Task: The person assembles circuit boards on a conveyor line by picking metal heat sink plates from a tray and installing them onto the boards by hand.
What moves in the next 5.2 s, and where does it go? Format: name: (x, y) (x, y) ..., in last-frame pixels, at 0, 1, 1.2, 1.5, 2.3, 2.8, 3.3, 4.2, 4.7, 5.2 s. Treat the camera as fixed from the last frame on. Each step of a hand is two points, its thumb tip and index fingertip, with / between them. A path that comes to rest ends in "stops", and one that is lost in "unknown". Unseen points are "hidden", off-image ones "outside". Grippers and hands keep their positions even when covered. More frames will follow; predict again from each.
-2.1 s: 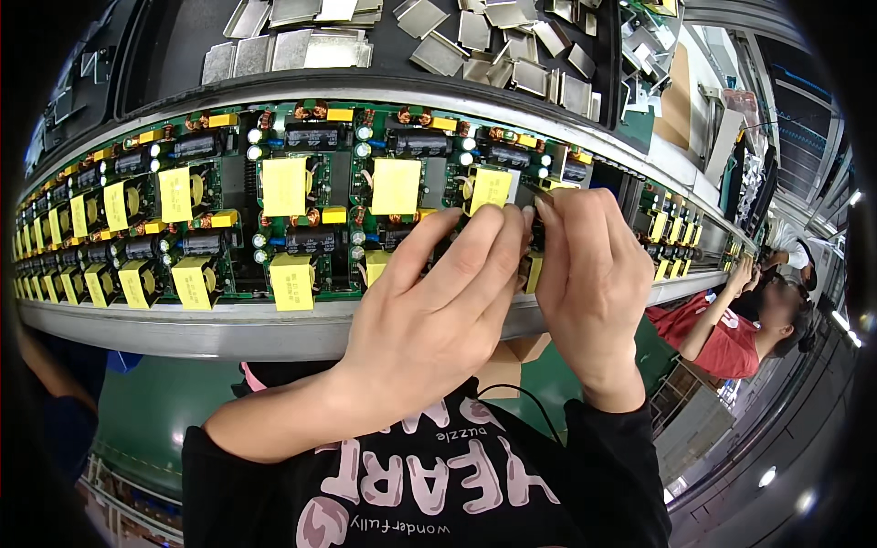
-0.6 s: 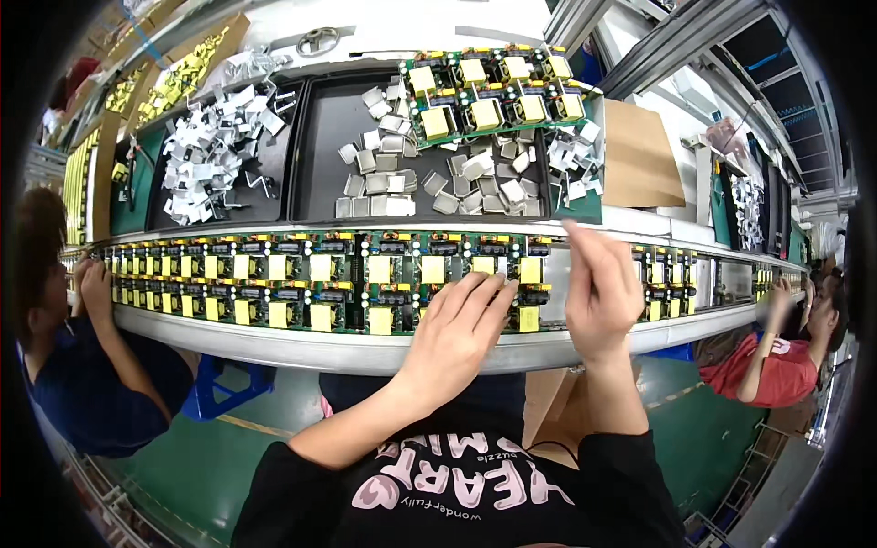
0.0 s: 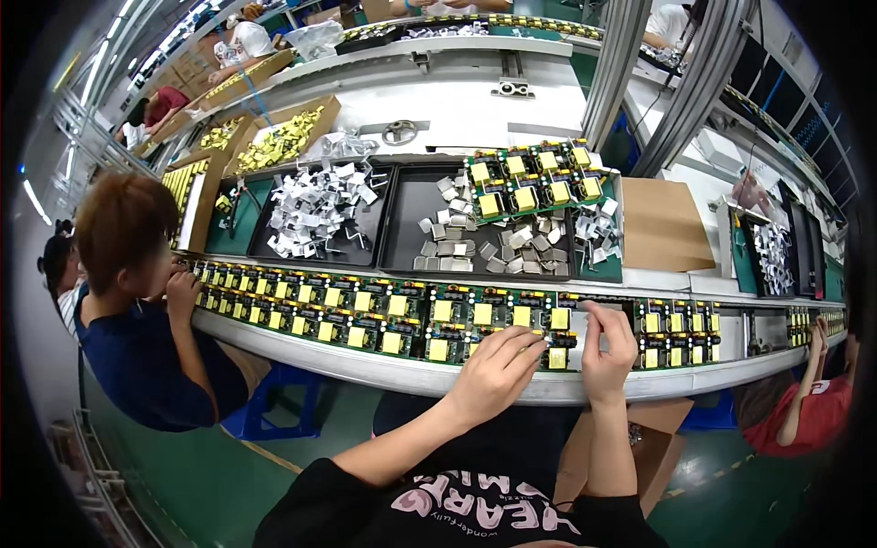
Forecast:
small flat metal heat sink plate: (578, 321) (585, 311) (583, 312) (580, 314) (572, 319) (575, 301) (544, 322) (554, 326) (544, 248) (547, 237)
left hand: (534, 363)/(543, 343) (565, 470)/(574, 454) outside/(570, 541) outside (489, 525)/(505, 516) (517, 408)/(523, 395) (521, 394)/(530, 378) (520, 394)/(529, 382) (521, 402)/(539, 376) (525, 396)/(540, 372)
right hand: (595, 318)/(592, 306) (600, 312)/(594, 300) (592, 308)/(587, 295) (594, 308)/(588, 296) (579, 321)/(573, 311) (586, 310)/(581, 295) (560, 336)/(549, 311) (573, 335)/(557, 310) (553, 254)/(550, 240) (558, 250)/(553, 240)

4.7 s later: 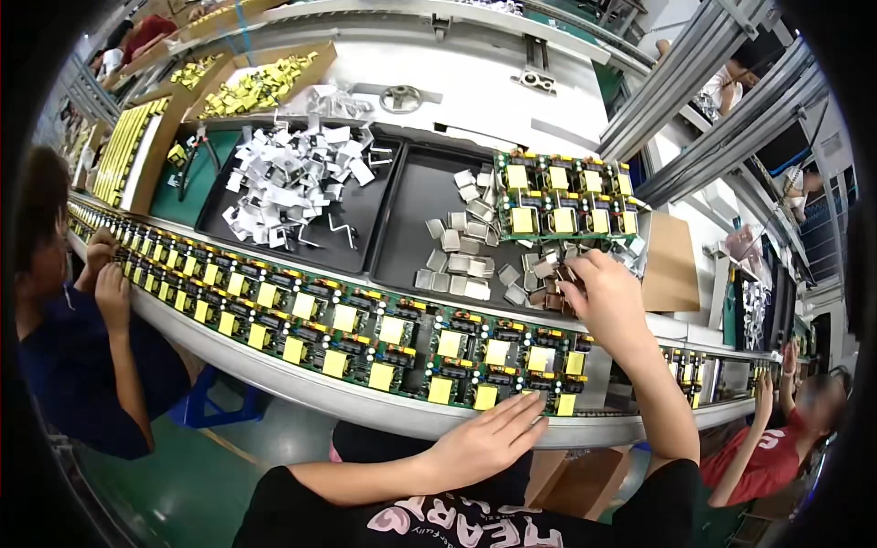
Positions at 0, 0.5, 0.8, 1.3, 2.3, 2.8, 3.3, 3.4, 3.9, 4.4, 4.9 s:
small flat metal heat sink plate: (563, 274) (574, 265) (605, 317) (584, 354) (565, 363) (564, 364) (565, 363) (566, 363) (566, 361) (573, 364) (576, 377)
left hand: (517, 441)/(541, 415) (519, 433)/(540, 410) (521, 435)/(541, 416) (522, 434)/(535, 419) (527, 438)/(535, 423) (527, 438)/(535, 422) (527, 438)/(536, 422) (526, 439)/(536, 421) (526, 437)/(536, 420) (444, 372)/(529, 363) (419, 370)/(519, 369)
right hand: (573, 282)/(572, 267) (583, 282)/(581, 270) (602, 328)/(602, 311) (591, 361)/(588, 340) (584, 371)/(584, 359) (581, 371)/(577, 361) unknown

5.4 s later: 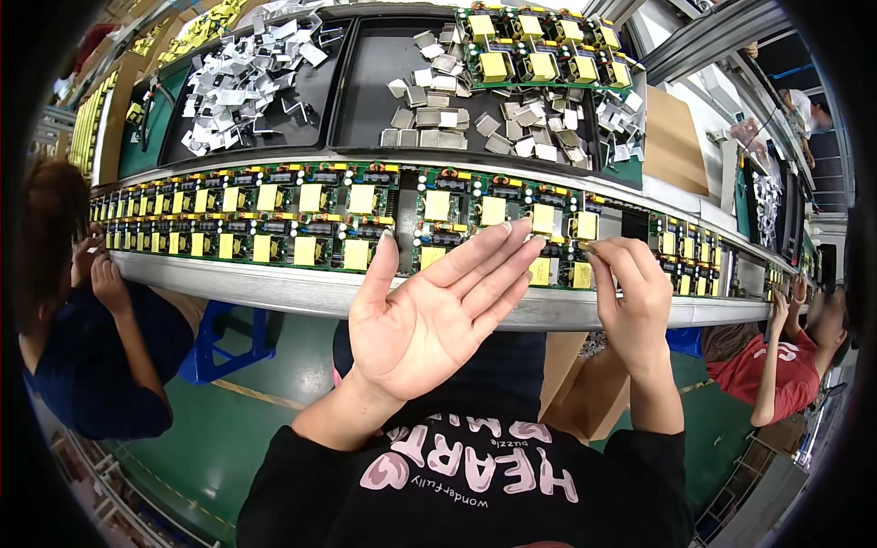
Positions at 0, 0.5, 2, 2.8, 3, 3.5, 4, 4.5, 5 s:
small flat metal heat sink plate: (584, 247) hidden (574, 225) (598, 196) (552, 72) outside (602, 190) (636, 223) hidden
left hand: (378, 232)/(510, 223) (370, 230)/(505, 223) (539, 319)/(552, 293) (533, 317)/(549, 292) (536, 319)/(548, 294) (534, 313)/(548, 289) (531, 317)/(547, 294) (570, 344)/(591, 297) (557, 326)/(567, 290)

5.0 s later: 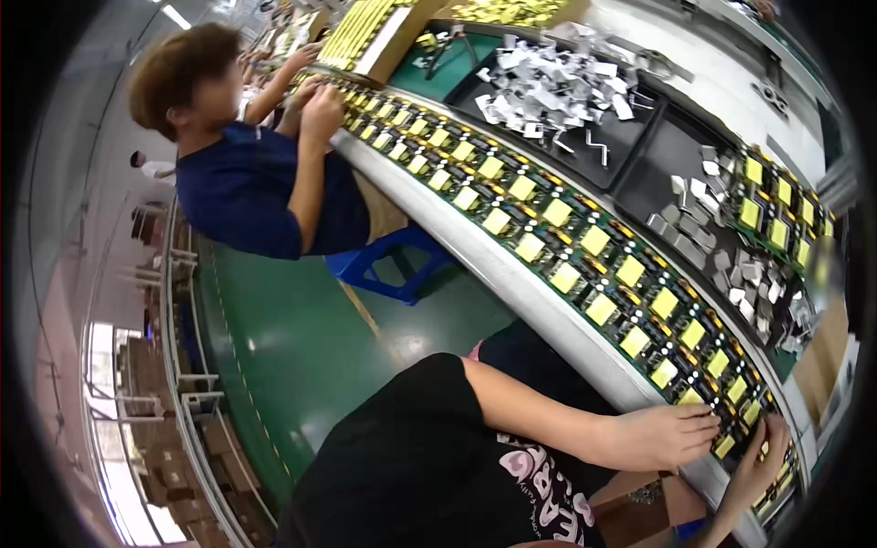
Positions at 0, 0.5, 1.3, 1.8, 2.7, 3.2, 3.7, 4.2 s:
left hand: (679, 459)/(706, 437) (685, 454)/(703, 435) (691, 456)/(704, 441) (668, 457)/(695, 443) (671, 461)/(691, 450) (671, 461)/(691, 449) (673, 465)/(693, 449) (690, 466)/(721, 435)
right hand: (768, 427)/(770, 420) (766, 403)/(772, 405) (770, 403)/(775, 403) (750, 422)/(756, 410) (751, 419)/(757, 407) stops

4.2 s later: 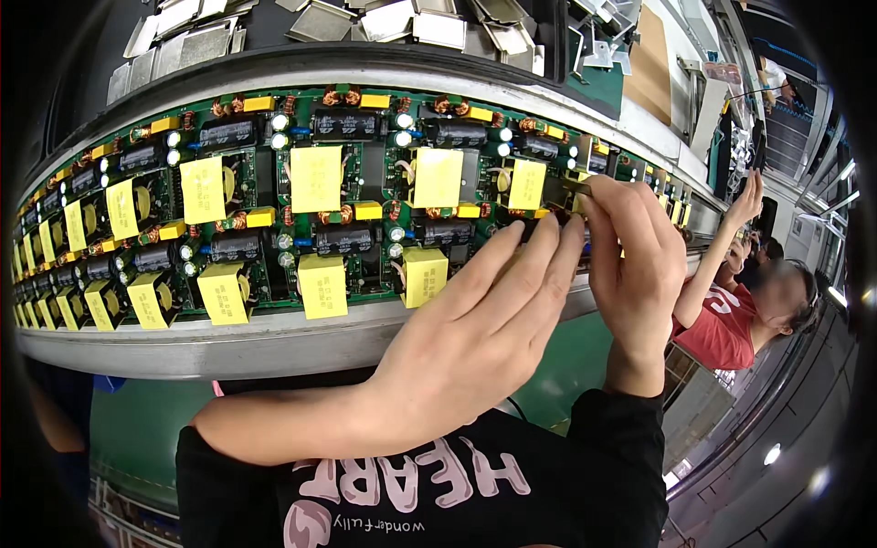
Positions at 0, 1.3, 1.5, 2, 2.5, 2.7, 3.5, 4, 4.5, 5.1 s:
small flat metal heat sink plate: (563, 199) (557, 186) (559, 190) (601, 197) (573, 186) hidden hidden hidden hidden hidden
left hand: (528, 322)/(548, 257) (527, 321)/(549, 234) (524, 322)/(549, 236) (531, 359)/(561, 305) (518, 369)/(542, 324) (506, 354)/(537, 316) (479, 428)/(508, 421) (107, 268)/(67, 247) unknown
right hand: (588, 205)/(588, 183) (580, 205)/(577, 186) (581, 203)/(579, 184) (612, 209)/(618, 188) (592, 203)/(595, 183) (745, 260)/(756, 229) (571, 362)/(529, 390) (503, 381)/(479, 387) (530, 340)/(508, 334) (494, 3)/outside

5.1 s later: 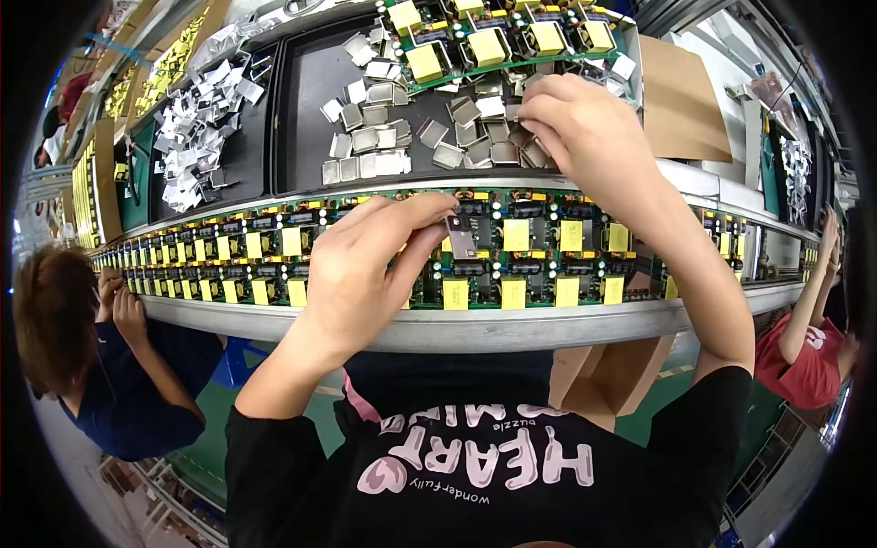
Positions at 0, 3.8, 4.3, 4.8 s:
bent metal heat sink with black component: (462, 236) (581, 238) (582, 241) (577, 227)
small flat metal heat sink plate: (518, 114) hidden hidden (651, 199)
left hand: (419, 227)/(441, 200) (557, 258)/(590, 217) (562, 261)/(595, 221) (555, 271)/(583, 232)

